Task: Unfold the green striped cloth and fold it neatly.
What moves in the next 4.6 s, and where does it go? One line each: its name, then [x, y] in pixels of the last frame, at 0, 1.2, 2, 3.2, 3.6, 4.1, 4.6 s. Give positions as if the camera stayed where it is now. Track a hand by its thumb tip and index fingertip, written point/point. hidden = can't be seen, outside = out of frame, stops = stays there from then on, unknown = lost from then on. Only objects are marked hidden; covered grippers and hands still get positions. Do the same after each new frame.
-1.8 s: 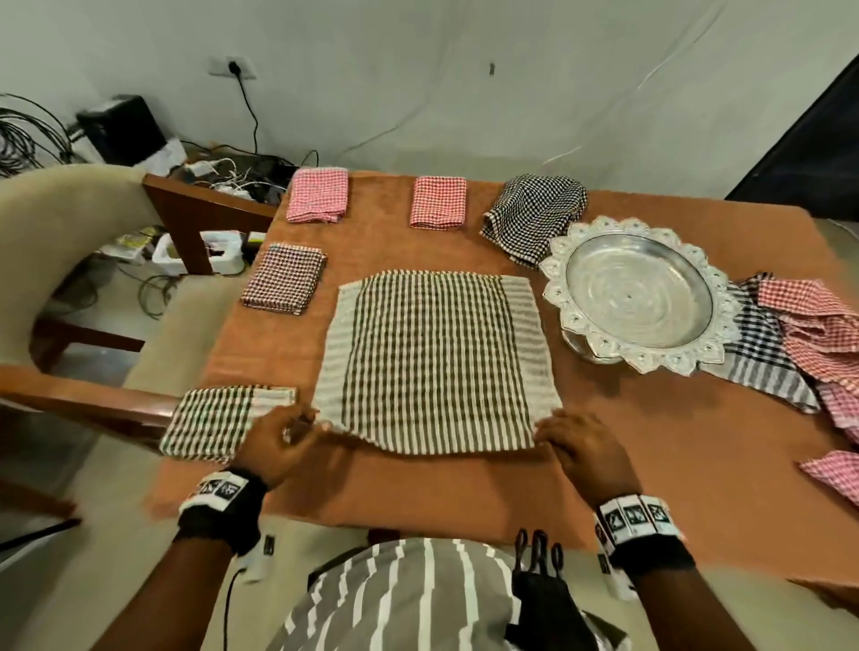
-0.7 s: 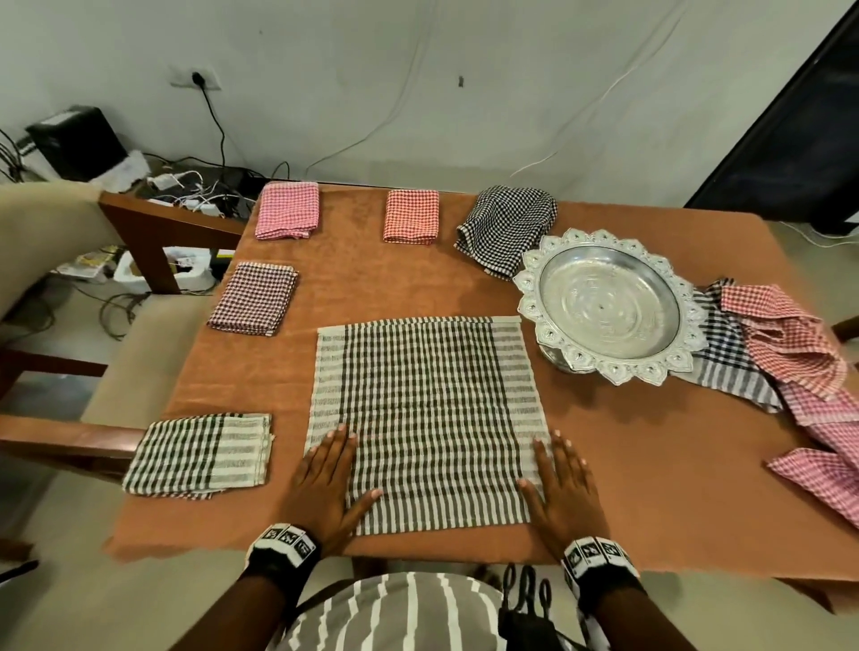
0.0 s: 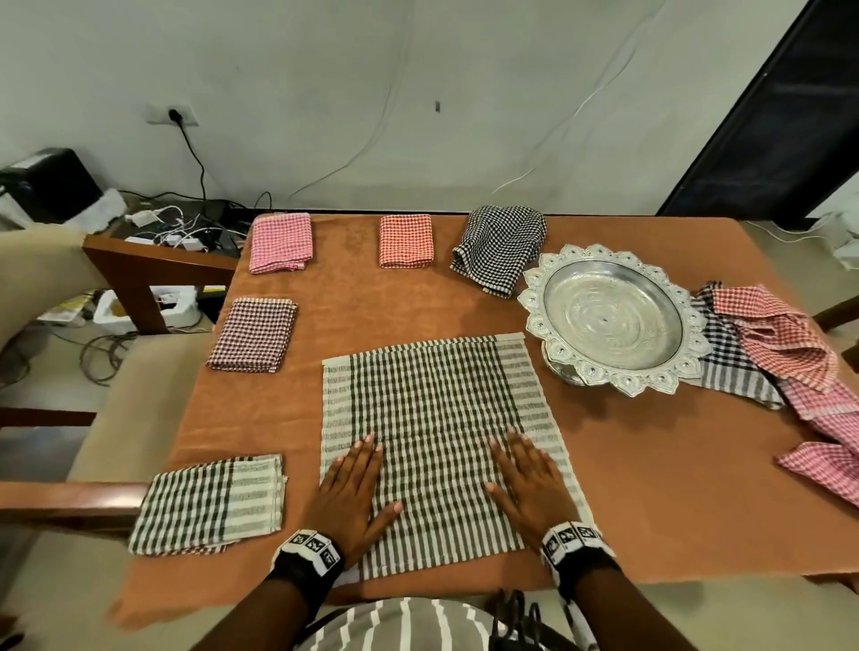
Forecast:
left hand: [397, 501]/[377, 447] [406, 423]/[386, 386] [414, 406]/[379, 347] [409, 439]/[420, 438] [403, 584]/[402, 545] [348, 590]/[370, 567] [337, 575]/[348, 560]
right hand: [492, 483]/[495, 440] [466, 405]/[474, 366] [441, 379]/[441, 343] [493, 526]/[487, 521] [506, 560]/[501, 538] [552, 550]/[543, 543] [584, 537]/[576, 534]

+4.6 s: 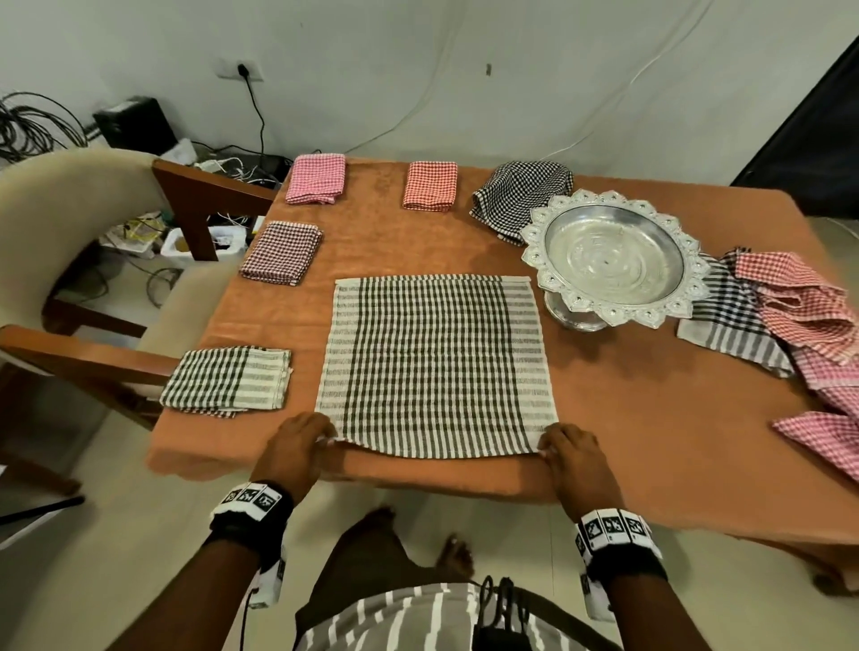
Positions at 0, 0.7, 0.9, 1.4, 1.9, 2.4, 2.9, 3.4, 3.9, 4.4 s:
green striped cloth: [436, 362] [437, 368] [437, 360] [443, 408] [439, 373] stops
left hand: [321, 448]/[331, 436] [316, 442]/[330, 435] [315, 428]/[328, 424] [322, 454]/[328, 452] [329, 337]/[329, 324] [329, 323]/[319, 314] [349, 340]/[332, 319] [379, 389]/[355, 356] [365, 379]/[335, 358] [359, 368]/[325, 375]
right hand: [550, 455]/[543, 451] [540, 479]/[539, 459] [556, 456]/[547, 447] [579, 480]/[571, 464] [546, 341]/[553, 333] [538, 313]/[539, 312] [514, 330]/[528, 310] [480, 391]/[491, 352] [457, 397]/[462, 362] [453, 388]/[462, 353]

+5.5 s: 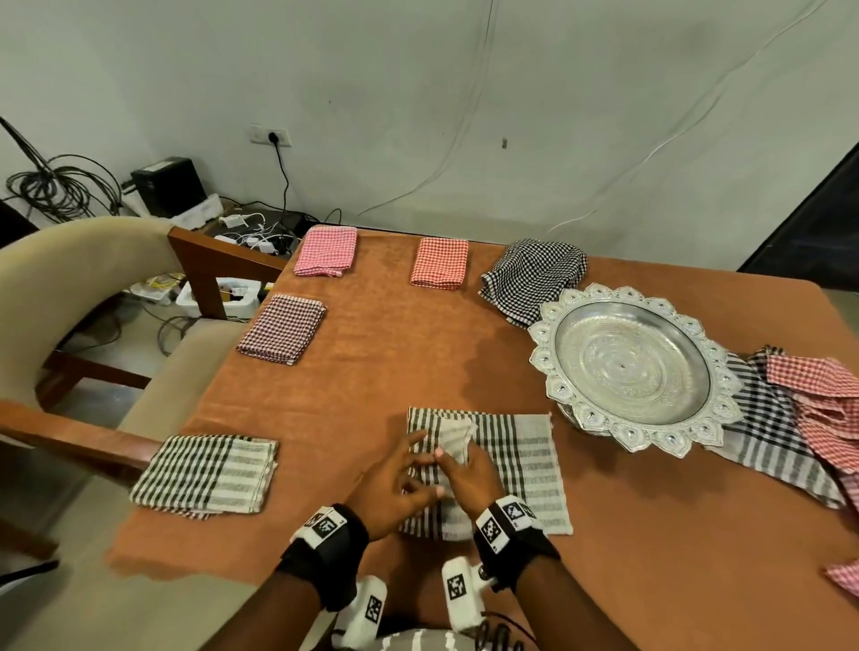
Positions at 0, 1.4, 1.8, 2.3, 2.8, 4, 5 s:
green striped cloth: [483, 472] [490, 474] [480, 483] [501, 480] [514, 470] [512, 496] [417, 524]
left hand: [440, 491]/[427, 428] [429, 489]/[418, 495] [434, 502]/[432, 490] [463, 498]/[464, 477] [488, 495]/[497, 444] [495, 472]/[495, 451] [403, 505]/[394, 471]
right hand: [438, 450]/[434, 443] [444, 485]/[464, 442] [415, 451]/[433, 461] [518, 455]/[513, 452] [493, 484]/[501, 445] [523, 492]/[511, 487] [435, 501]/[445, 477]

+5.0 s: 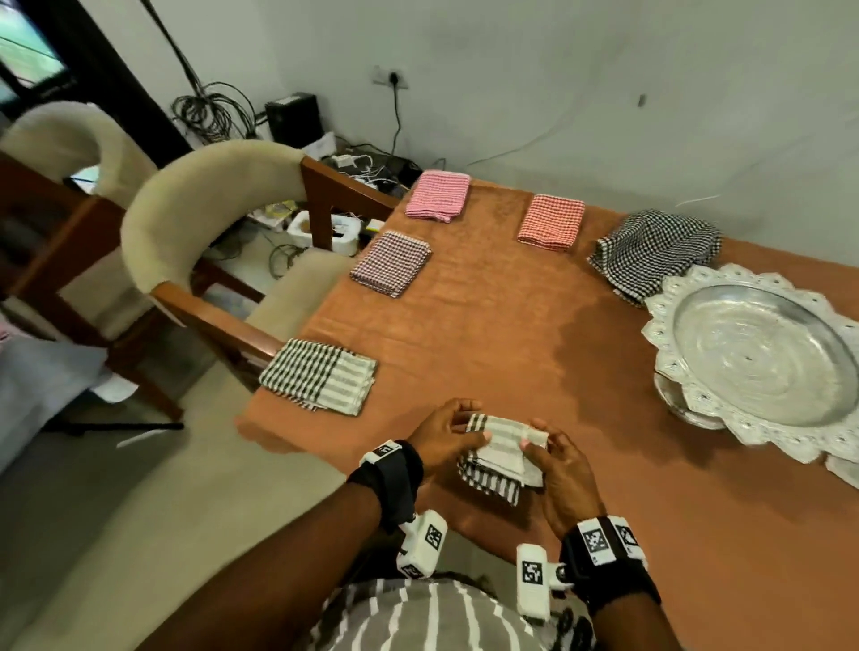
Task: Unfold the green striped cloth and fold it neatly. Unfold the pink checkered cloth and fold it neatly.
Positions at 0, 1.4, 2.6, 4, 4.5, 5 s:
green striped cloth: [502, 456] [314, 370] stops
pink checkered cloth: outside outside outside outside [795, 572] [510, 455]
left hand: [492, 437]/[484, 408] [286, 356]/[287, 324] [597, 529]/[627, 479] [655, 516]/[659, 468] [625, 476]/[637, 476] [463, 375]/[469, 368]
right hand: [519, 442]/[529, 425] [313, 378]/[320, 343] [665, 546]/[682, 534] [795, 596]/[820, 587] [659, 499]/[673, 449] [588, 425]/[586, 422]

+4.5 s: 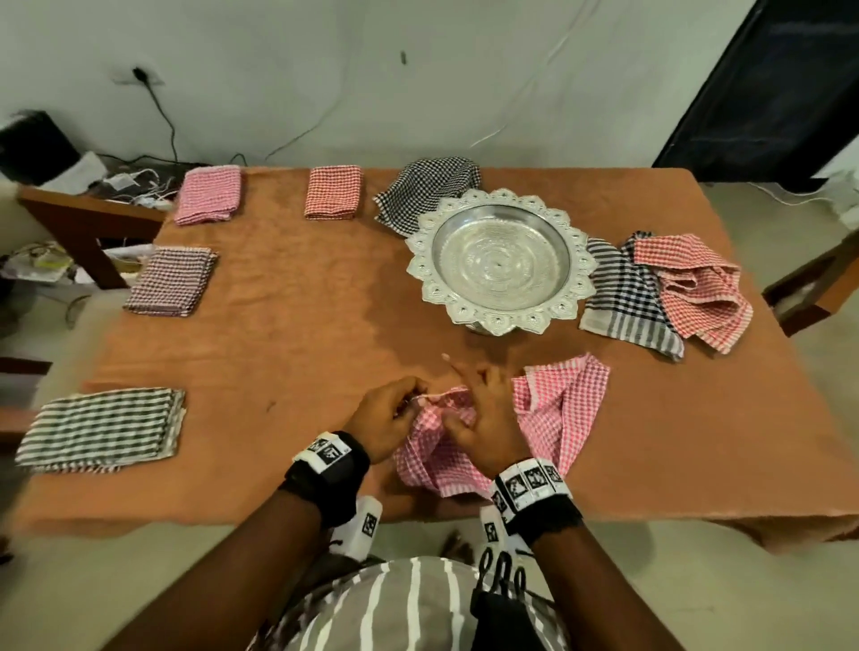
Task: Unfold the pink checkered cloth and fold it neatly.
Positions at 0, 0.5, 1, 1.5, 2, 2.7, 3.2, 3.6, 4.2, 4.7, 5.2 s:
pink checkered cloth: [507, 423] [306, 430] [219, 241] [326, 368] [327, 376] [328, 377] [336, 399] [340, 401] [344, 390] [349, 403] [349, 404]
left hand: [421, 401]/[430, 397] [247, 371]/[254, 361] [46, 226]/[57, 199] [195, 459]/[222, 447] [265, 443]/[268, 408] [280, 464]/[289, 451] [273, 476]/[276, 466] [291, 481]/[297, 419] [253, 470]/[274, 440] [207, 502]/[235, 471] [276, 458]/[288, 407]
right hand: [445, 409]/[443, 363] [379, 370]/[381, 368] [362, 232]/[350, 214] [452, 449]/[421, 421] [425, 429]/[420, 405] [466, 447]/[451, 423] [458, 476]/[462, 477] [370, 482]/[372, 423] [415, 462]/[392, 435] [474, 494]/[436, 446] [347, 467]/[350, 423]

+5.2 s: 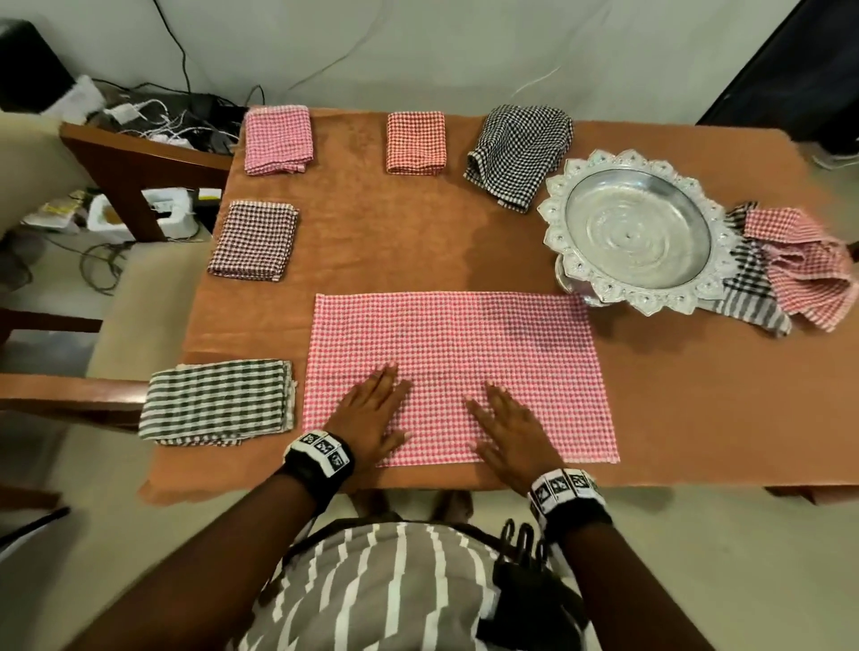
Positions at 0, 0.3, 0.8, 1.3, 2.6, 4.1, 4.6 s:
pink checkered cloth: [456, 376] [456, 376] [456, 376] [456, 376] [460, 378] [488, 404] [477, 385]
left hand: [412, 434]/[409, 380] [402, 431]/[383, 371] [413, 377]/[397, 327] [383, 439]/[381, 400] [318, 450]/[338, 418] [341, 396]/[343, 404] [338, 339]/[329, 348]
right hand: [475, 441]/[472, 397] [565, 417]/[586, 377] [491, 352]/[490, 317] [564, 412]/[580, 372] [612, 470]/[594, 438] [654, 419]/[656, 410] [623, 352]/[623, 350]

